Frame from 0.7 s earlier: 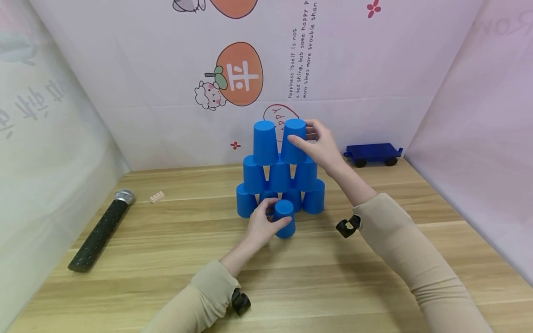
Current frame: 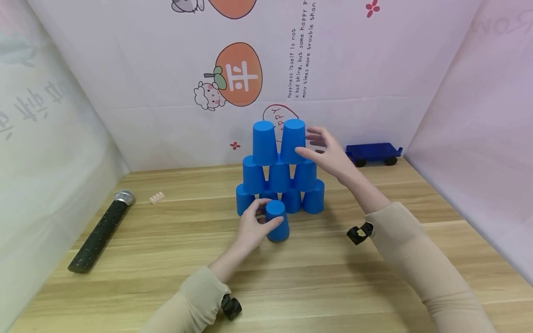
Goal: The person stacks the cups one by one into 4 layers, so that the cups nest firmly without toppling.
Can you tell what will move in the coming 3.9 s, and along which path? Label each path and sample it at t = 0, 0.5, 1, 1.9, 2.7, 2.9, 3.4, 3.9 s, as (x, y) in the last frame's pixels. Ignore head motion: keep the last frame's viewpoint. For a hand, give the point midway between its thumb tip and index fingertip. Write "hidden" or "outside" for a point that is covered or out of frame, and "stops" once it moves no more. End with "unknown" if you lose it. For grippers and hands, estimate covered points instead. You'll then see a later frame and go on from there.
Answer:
blue plastic cup: (277, 221) (253, 204) (248, 154) (268, 109) (277, 102) stops
left hand: (282, 208) (258, 190) (251, 138) (269, 87) (282, 82) (282, 83) (283, 84) (278, 84)
right hand: (308, 138) (330, 159) (331, 183) (320, 191) stops

